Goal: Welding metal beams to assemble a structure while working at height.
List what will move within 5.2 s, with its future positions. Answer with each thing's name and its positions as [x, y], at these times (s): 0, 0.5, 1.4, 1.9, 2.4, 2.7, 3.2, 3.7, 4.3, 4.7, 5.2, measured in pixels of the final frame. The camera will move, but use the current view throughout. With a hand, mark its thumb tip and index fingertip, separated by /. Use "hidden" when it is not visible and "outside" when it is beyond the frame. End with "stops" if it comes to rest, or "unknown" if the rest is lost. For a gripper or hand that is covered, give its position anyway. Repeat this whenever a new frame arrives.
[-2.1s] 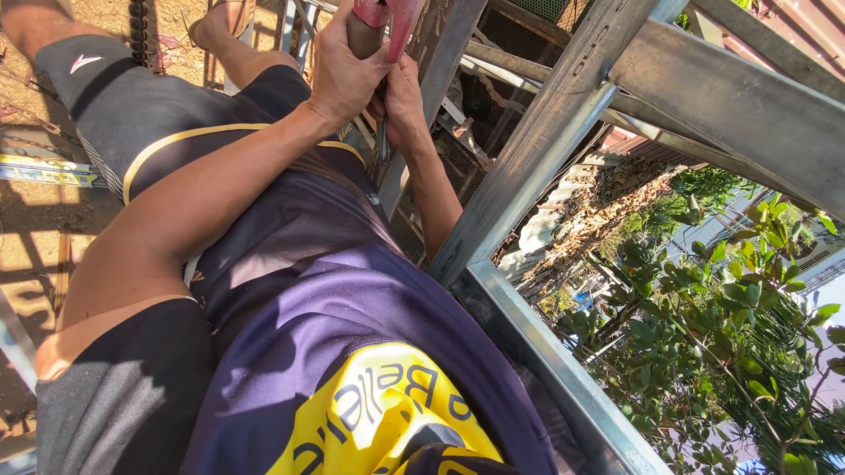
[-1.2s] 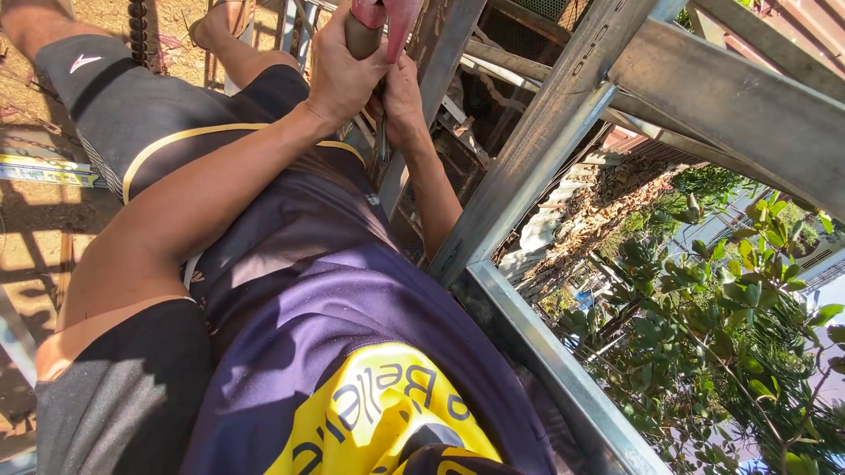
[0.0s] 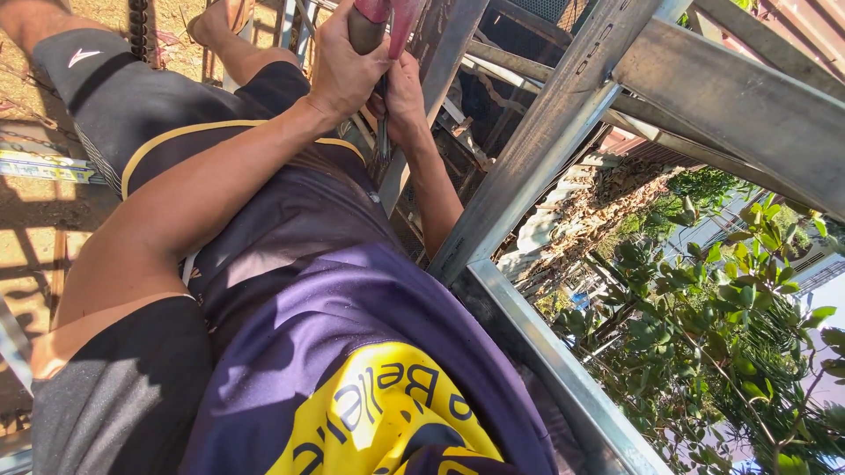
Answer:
left hand: [395, 33]/[384, 15] [405, 35]/[386, 19] [405, 32]/[383, 21] [404, 37]/[385, 18] [402, 35]/[384, 24] [404, 35]/[383, 21] [399, 35]/[382, 24] [398, 35]/[379, 20] [402, 34]/[382, 20] [396, 34]/[378, 32] [399, 33]/[380, 28]

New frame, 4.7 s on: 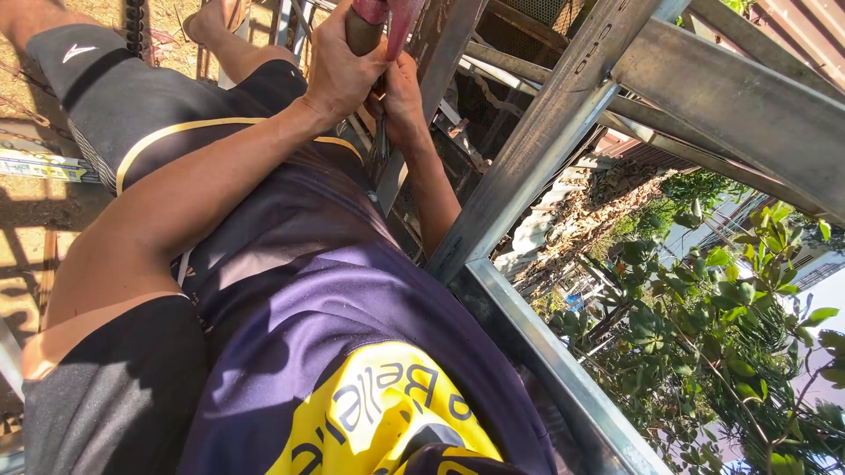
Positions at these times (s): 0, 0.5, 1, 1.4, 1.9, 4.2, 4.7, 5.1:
red welding electrode holder: [376, 12] [378, 12] [377, 12] [379, 11] [338, 15] outside [254, 35] outside
bundle of welding rods: [380, 135] [381, 135] [380, 135] [381, 133] [386, 68] [297, 474] [289, 454] [347, 425]
left hand: [395, 35]/[377, 33] [398, 34]/[380, 29] [401, 34]/[380, 24] [403, 33]/[382, 21] [369, 66]/[337, 61] [203, 108]/[224, 94] [248, 116]/[255, 114] [222, 102]/[228, 92]
right hand: [383, 43]/[375, 72] [385, 39]/[375, 70] [383, 41]/[370, 68] [385, 40]/[373, 71] [386, 57]/[366, 79] outside outside/[312, 472] unknown

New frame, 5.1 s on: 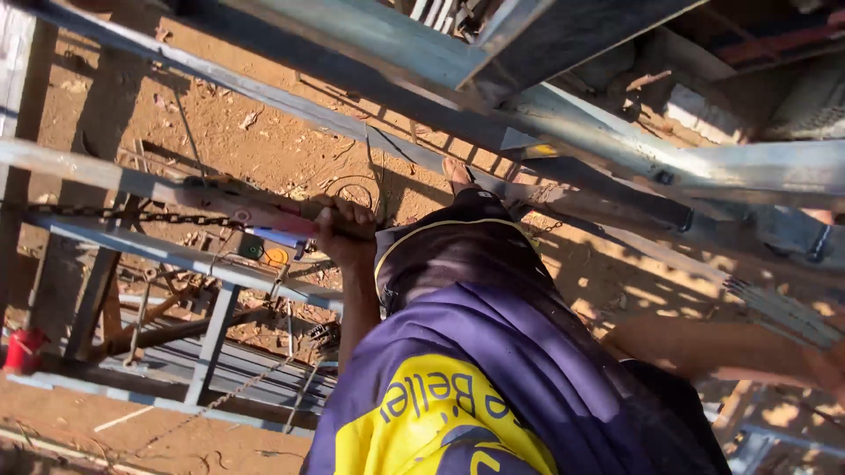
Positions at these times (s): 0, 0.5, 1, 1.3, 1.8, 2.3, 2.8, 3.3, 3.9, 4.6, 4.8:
red welding electrode holder: [251, 211] [303, 243] [314, 222] [327, 266] [352, 223] [345, 141] [332, 120] [346, 96] [342, 102] [340, 105] [339, 108]
bundle of welding rods: [677, 242] [537, 101] [306, 173] [327, 216] [404, 186] [359, 121] [390, 103] [401, 92] stops
left hand: [323, 215]/[326, 209] [366, 218]/[372, 218] [410, 198]/[399, 196] [404, 217]/[390, 214] [428, 182]/[432, 184] [411, 128]/[408, 134] [398, 114]/[394, 122] [415, 92]/[394, 100] [403, 99]/[387, 104] [398, 99]/[383, 106] [393, 100]/[384, 108]

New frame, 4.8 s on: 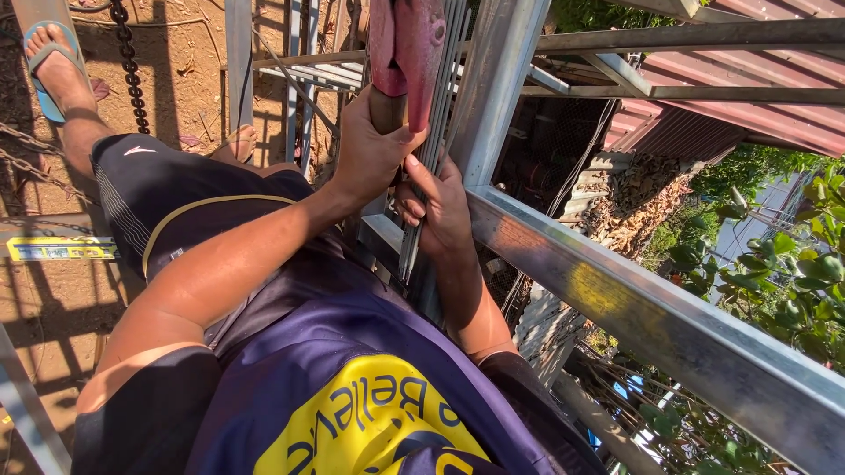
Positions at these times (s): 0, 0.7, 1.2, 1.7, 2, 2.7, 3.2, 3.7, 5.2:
left hand: [430, 120]/[416, 109] [434, 124]/[413, 115] [430, 124]/[409, 117] [430, 122]/[408, 117] [429, 125]/[408, 111] [427, 121]/[406, 114] [432, 120]/[412, 109] [431, 119]/[412, 109] [429, 120]/[400, 124]

